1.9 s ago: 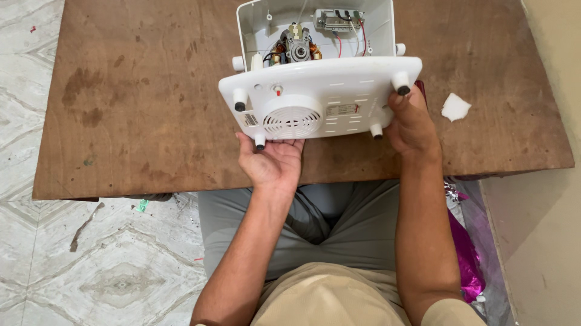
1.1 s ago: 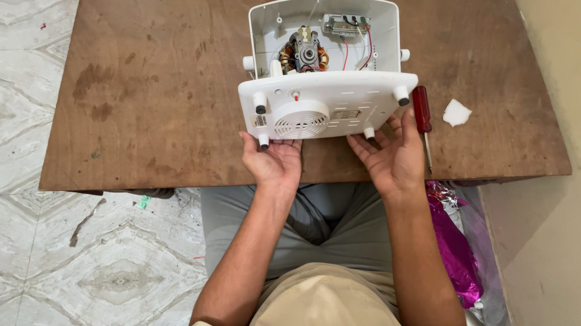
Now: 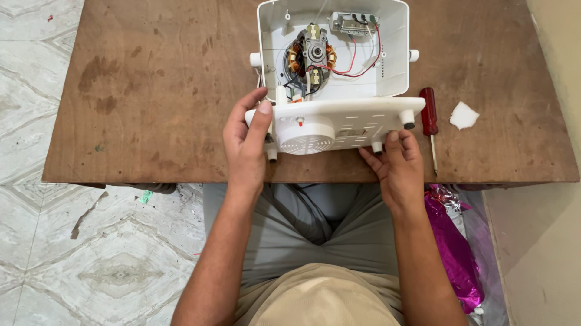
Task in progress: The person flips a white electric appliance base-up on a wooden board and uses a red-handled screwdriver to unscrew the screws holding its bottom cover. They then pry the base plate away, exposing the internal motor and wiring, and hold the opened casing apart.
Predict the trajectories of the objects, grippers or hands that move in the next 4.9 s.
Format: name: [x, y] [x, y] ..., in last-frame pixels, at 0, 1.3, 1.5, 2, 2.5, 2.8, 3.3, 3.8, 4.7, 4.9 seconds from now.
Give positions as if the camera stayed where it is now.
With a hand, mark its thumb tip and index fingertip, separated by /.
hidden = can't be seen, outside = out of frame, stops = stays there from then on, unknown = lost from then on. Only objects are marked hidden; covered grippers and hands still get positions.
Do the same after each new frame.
white plastic base plate: [334, 124] [325, 115] [320, 112] [316, 116] [331, 132] [328, 122] [328, 125] [335, 124] [345, 122] [345, 115]
left hand: [264, 108]/[264, 90] [273, 96]/[280, 77] [266, 91]/[275, 79] [260, 94]/[266, 82] [250, 99]/[261, 88] [214, 137]/[242, 124] [233, 147]/[262, 138] [250, 136]/[272, 125] [269, 138]/[284, 125] [284, 131]/[292, 121]
right hand: [395, 133]/[387, 130] [381, 121]/[373, 118] [377, 120]/[369, 116] [376, 125]/[367, 120] [393, 143]/[382, 137] [391, 137]/[387, 137] [376, 149]/[382, 129] [389, 137]/[388, 122] [421, 118]/[390, 114] [411, 117]/[391, 111]

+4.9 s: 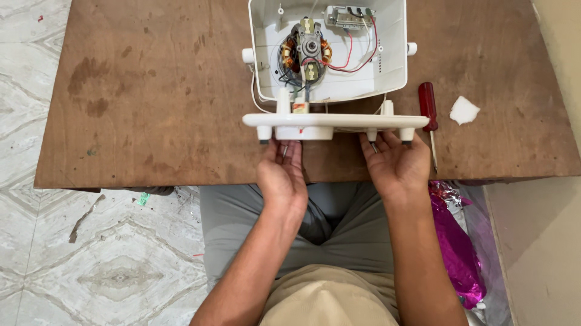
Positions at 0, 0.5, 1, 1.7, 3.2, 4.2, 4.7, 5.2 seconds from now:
white plastic base plate: [335, 122] [322, 118] [329, 113] [336, 122] [353, 92] [351, 97] [338, 104] [325, 107]
white appliance housing with motor: [329, 46] [329, 46] [329, 46] [329, 46] [329, 46] [329, 46] [329, 46] [324, 27]
small metal screws: [285, 151] [293, 149] [306, 150] [336, 156] hidden [445, 123] stops
left hand: [269, 141]/[279, 130] [280, 140]/[290, 134] [289, 136]/[304, 133] [301, 139]/[335, 141] [326, 107]/[339, 111] [323, 114]/[295, 117] [308, 122]/[252, 101] [299, 127]/[248, 89]
right hand: [407, 124]/[386, 117] [395, 126]/[380, 121] [400, 129]/[380, 130] [404, 157]/[410, 156] [465, 103]/[469, 100] [484, 117]/[490, 99] [428, 108]/[407, 102] [408, 34]/[408, 32]

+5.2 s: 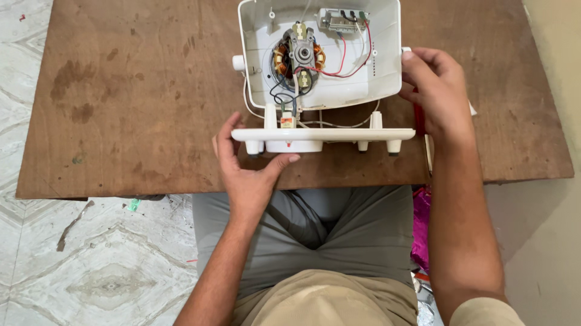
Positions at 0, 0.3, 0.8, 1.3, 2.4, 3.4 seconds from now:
white plastic base plate: [322, 136] [320, 124] [320, 137] [315, 151] [299, 138] [293, 148]
white appliance housing with motor: [320, 52] [319, 48] [318, 50] [321, 53] [313, 48] [291, 67]
left hand: [294, 157]/[238, 118] [294, 143]/[254, 120] [292, 152]/[251, 128] [286, 166]/[243, 142] [271, 151]/[229, 129] [263, 162]/[223, 141]
right hand: [411, 56]/[410, 53] [376, 48]/[372, 40] [376, 45]/[368, 44] [386, 51]/[368, 45] [371, 67]/[380, 40] [403, 138]/[377, 128]

